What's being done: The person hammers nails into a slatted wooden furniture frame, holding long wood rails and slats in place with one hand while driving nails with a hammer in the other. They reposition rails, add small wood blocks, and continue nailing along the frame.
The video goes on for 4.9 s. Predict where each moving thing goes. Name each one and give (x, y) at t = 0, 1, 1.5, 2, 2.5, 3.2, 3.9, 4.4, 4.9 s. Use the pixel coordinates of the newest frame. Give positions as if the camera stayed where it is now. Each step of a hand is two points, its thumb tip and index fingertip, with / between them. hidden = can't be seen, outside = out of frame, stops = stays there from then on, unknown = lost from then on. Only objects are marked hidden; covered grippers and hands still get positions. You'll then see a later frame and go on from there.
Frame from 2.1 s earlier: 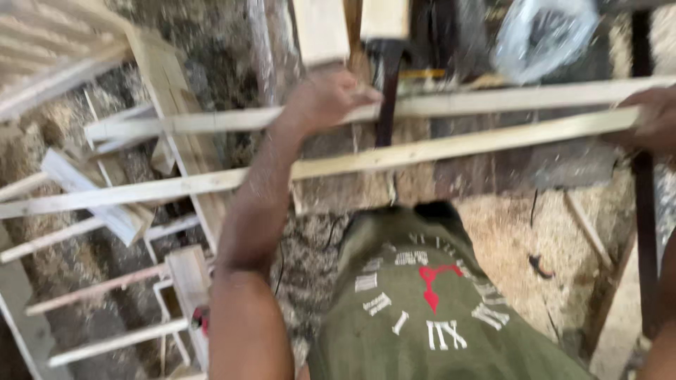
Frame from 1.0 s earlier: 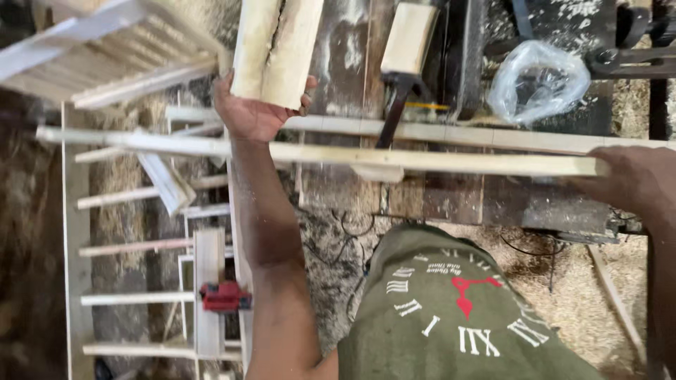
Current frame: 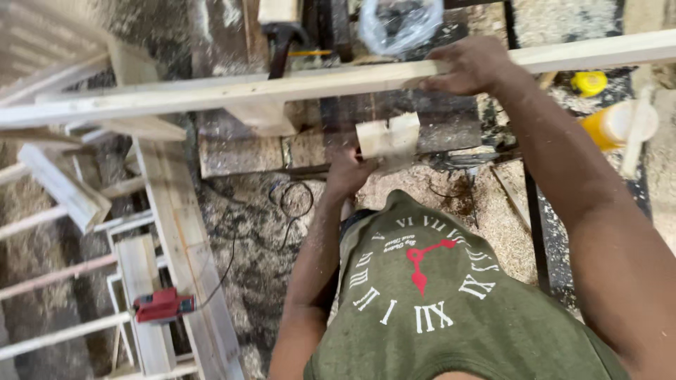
long wooden rail with attached slats: (354, 81) (371, 94) (373, 91) (380, 98) (363, 99) stops
short wooden slat with dark streak: (388, 141) (410, 112) (402, 116) stops
left hand: (384, 160)/(371, 145) (406, 121)/(395, 107) (392, 112)/(385, 80) (387, 117)/(371, 96) (381, 119)/(362, 105) (399, 107)/(376, 96) (401, 112)/(381, 104) (402, 111)/(385, 97) (403, 109)/(359, 91)
right hand: (424, 89)/(431, 58) (431, 115)/(438, 78) (424, 107)/(436, 80) (444, 115)/(440, 76) (429, 117)/(442, 79) (441, 108)/(437, 77) stops

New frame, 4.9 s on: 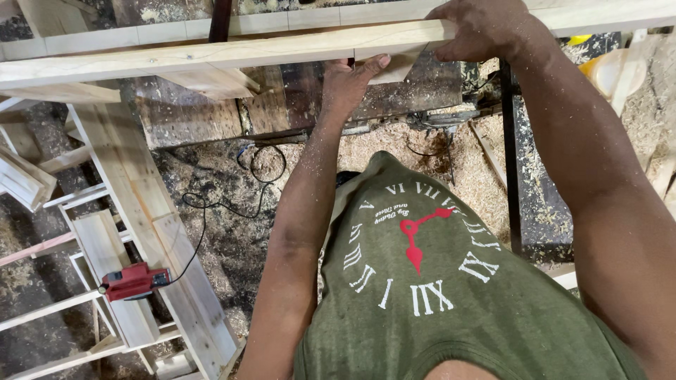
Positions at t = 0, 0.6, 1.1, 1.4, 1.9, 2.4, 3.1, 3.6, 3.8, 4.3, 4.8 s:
long wooden rail with attached slats: (343, 41) (339, 44) (346, 45) (345, 47) (344, 60) (370, 67) (348, 52) stops
claw hammer with dark handle: (221, 19) (221, 19) (221, 19) (221, 19) (221, 19) (221, 19) (221, 19) (221, 19) (221, 19) (221, 19) outside
left hand: (388, 57)/(336, 34) (380, 93)/(345, 78) (378, 69)/(359, 36) (376, 67)/(361, 38) (381, 46)/(369, 44) outside outside outside outside outside (214, 10)/(193, 14)
right hand: (438, 58)/(433, 18) (436, 56)/(429, 19) (430, 67)/(423, 31) (406, 61)/(411, 22) (399, 25)/(415, 53) (394, 34)/(398, 31) outside outside outside outside (420, 5)/outside

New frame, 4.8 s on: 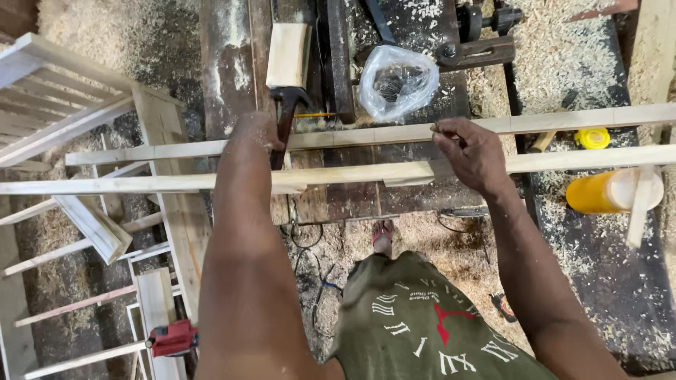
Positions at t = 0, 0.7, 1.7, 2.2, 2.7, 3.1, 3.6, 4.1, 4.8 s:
claw hammer with dark handle: (283, 127) (266, 99) (366, 135) (337, 180) (369, 249) (376, 226) (384, 218) (367, 237) (378, 201)
small metal nail: (434, 129) (438, 144) (433, 179) (433, 177) stops
left hand: (283, 129)/(268, 131) (262, 119)/(250, 123) (381, 157)/(356, 162) (357, 197)/(351, 203) (380, 266)/(371, 265) (382, 253)/(371, 248) (390, 233)/(369, 220) (396, 241)/(372, 223) (376, 227)/(357, 227)
right hand: (437, 138)/(439, 130) (439, 142)/(437, 131) (428, 156)/(427, 154) (424, 158)/(423, 154) (421, 154)/(419, 150) (418, 153)/(417, 151) (420, 157)/(419, 157) (421, 155)/(421, 153) (424, 169)/(425, 135)

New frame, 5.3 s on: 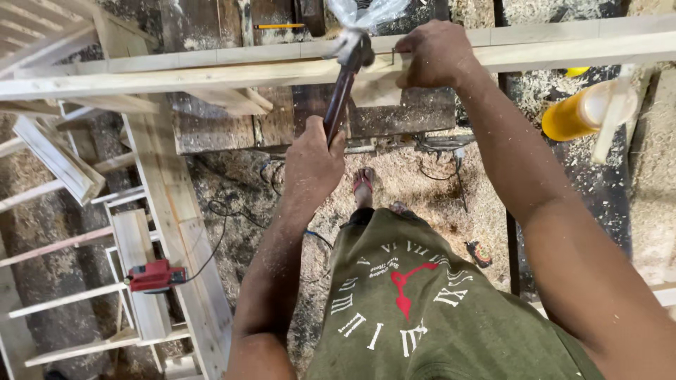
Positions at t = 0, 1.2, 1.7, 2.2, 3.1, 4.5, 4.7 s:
claw hammer with dark handle: (340, 95) hidden hidden (235, 34) (344, 105) (312, 33) (306, 100)
left hand: (342, 132)/(326, 131) (158, 76)/(132, 50) (195, 80)/(172, 70) (257, 95)/(243, 94) (322, 135)/(289, 116) (322, 59)/(306, 60) (300, 114)/(292, 108)
right hand: (398, 82)/(398, 49) (381, 86)/(384, 53) (386, 81)/(386, 55) (382, 85)/(390, 61) (420, 18)/(412, 29) (385, 44)/(393, 47) (380, 44)/(386, 40)

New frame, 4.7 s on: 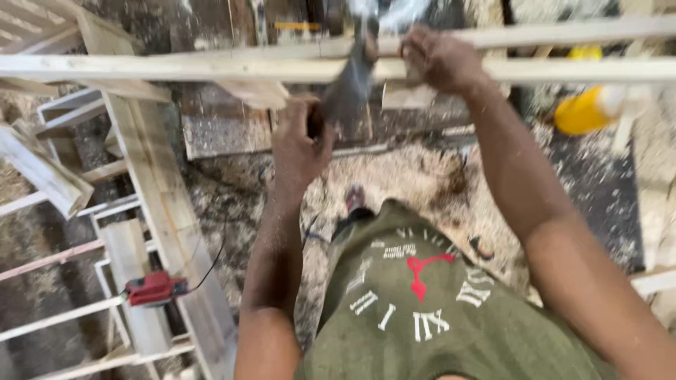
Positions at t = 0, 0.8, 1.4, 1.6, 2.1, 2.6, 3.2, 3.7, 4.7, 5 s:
claw hammer with dark handle: (336, 103) (343, 133) (350, 177) (347, 193) (339, 201) (347, 209) (332, 91) (316, 61) (358, 90) (363, 78)
small metal nail: hidden (403, 52) (408, 59) (407, 60) (400, 55) (397, 58) (394, 55) (391, 57) (391, 65) (391, 65)
left hand: (329, 117)/(322, 111) (344, 130)/(347, 127) (366, 176)/(352, 175) (361, 195)/(350, 193) (347, 210)/(342, 212) (351, 222)/(346, 222) (346, 124)/(323, 116) (352, 83)/(333, 68) (356, 121)/(341, 120) (350, 110)/(337, 109)
right hand: (404, 48)/(408, 43) (410, 52)/(409, 56) (414, 48)/(409, 40) (407, 56)/(404, 48) (403, 54)/(398, 53) (400, 58)/(396, 60) (391, 61)/(394, 58) (390, 64)/(393, 66) (396, 87)/(404, 61) (396, 79)/(404, 68)

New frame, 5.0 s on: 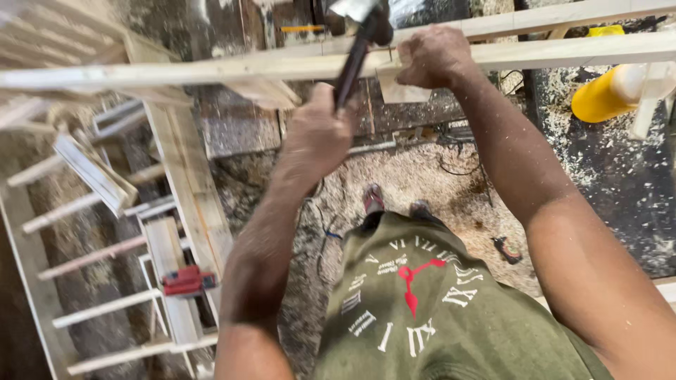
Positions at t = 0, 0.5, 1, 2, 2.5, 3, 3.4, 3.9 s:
long wooden rail with attached slats: (364, 64) (366, 65) (365, 64) (366, 66) (367, 61) (365, 63) (337, 69) (361, 63)
claw hammer with dark handle: (352, 69) (336, 89) (347, 99) (325, 166) (318, 186) (306, 149) (295, 108) (295, 108)
left hand: (342, 101)/(332, 102) (334, 114)/(319, 119) (342, 127)/(333, 125) (311, 96)/(294, 91) (320, 202)/(309, 201) (307, 159)/(299, 145) (291, 96)/(284, 67) (261, 108)/(256, 76)
right hand: (403, 72)/(412, 61) (399, 79)/(408, 69) (405, 70)/(398, 29) (407, 77)/(398, 29) (408, 74)/(411, 57) (437, 80)/(440, 58) (450, 91)/(454, 69) (553, 92)/(601, 29)

